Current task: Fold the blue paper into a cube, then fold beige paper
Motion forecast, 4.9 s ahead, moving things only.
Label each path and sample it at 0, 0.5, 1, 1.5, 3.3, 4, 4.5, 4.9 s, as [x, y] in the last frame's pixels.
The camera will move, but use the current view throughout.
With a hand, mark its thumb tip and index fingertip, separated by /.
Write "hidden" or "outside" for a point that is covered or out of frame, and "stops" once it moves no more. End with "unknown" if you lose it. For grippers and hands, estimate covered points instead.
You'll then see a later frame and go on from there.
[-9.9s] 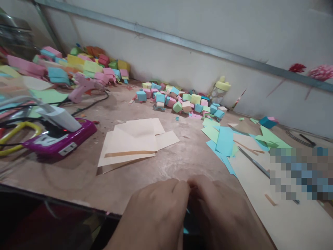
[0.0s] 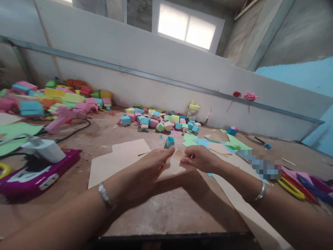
beige paper sheet: [173, 165] [175, 162] [175, 167] [173, 172] [164, 169] [164, 163] [170, 159] [172, 156]
left hand: [179, 151]/[181, 159] [180, 168]/[182, 166] [182, 162]/[183, 169] [180, 157]/[177, 166] [170, 159]/[168, 159] [169, 153]/[167, 156] [170, 148]/[167, 153] [169, 146]/[165, 151]
right hand: [179, 159]/[183, 158] [179, 160]/[185, 166] [180, 162]/[185, 164] [177, 162]/[181, 169] unknown

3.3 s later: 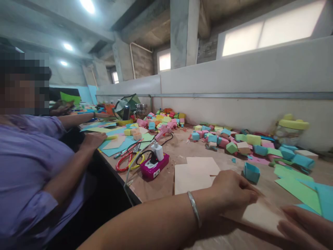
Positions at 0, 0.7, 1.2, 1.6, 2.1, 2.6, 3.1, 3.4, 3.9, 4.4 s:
beige paper sheet: [259, 214] [252, 204] [260, 201] [262, 196] [268, 195] [266, 194] [263, 200] [264, 202] [282, 242] outside
left hand: [262, 199]/[256, 198] [259, 188]/[255, 192] [260, 182]/[254, 188] [260, 178]/[251, 183] [264, 179]/[255, 184] [265, 176]/[257, 185] [257, 182]/[249, 184] [260, 185]/[251, 186] [285, 218]/[272, 222] [292, 233]/[277, 235]

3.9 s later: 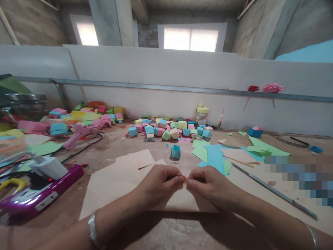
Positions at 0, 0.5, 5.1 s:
beige paper sheet: [182, 199] [182, 209] [178, 215]
left hand: [186, 180]/[181, 187] [189, 188]/[183, 194] unknown

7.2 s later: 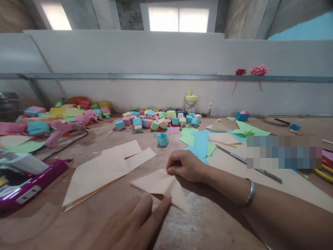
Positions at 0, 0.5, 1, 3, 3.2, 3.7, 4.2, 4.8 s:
beige paper sheet: [162, 185] [174, 185] [167, 179] [163, 152] [164, 153] [167, 161] [158, 156] [164, 163]
right hand: [163, 170]/[167, 170] [165, 166]/[168, 167] [167, 155]/[170, 159] [171, 150]/[171, 154] [173, 151]/[173, 149] [180, 159]/[178, 156] [175, 158]/[167, 154] [172, 159]/[173, 164]

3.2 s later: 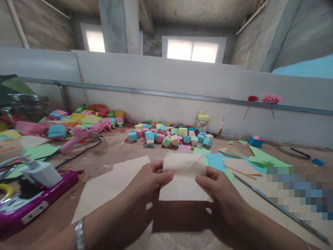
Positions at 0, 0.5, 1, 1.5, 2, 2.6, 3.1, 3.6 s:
beige paper sheet: [184, 178] [186, 189] [178, 182] [183, 191] [182, 196] [181, 206] [184, 208] [186, 205]
right hand: [195, 178]/[193, 175] [201, 189]/[199, 184] [197, 188]/[188, 181] [191, 187]/[192, 193] [195, 185]/[194, 190] [196, 189]/[198, 196] [194, 190]/[199, 196] [191, 191]/[196, 193]

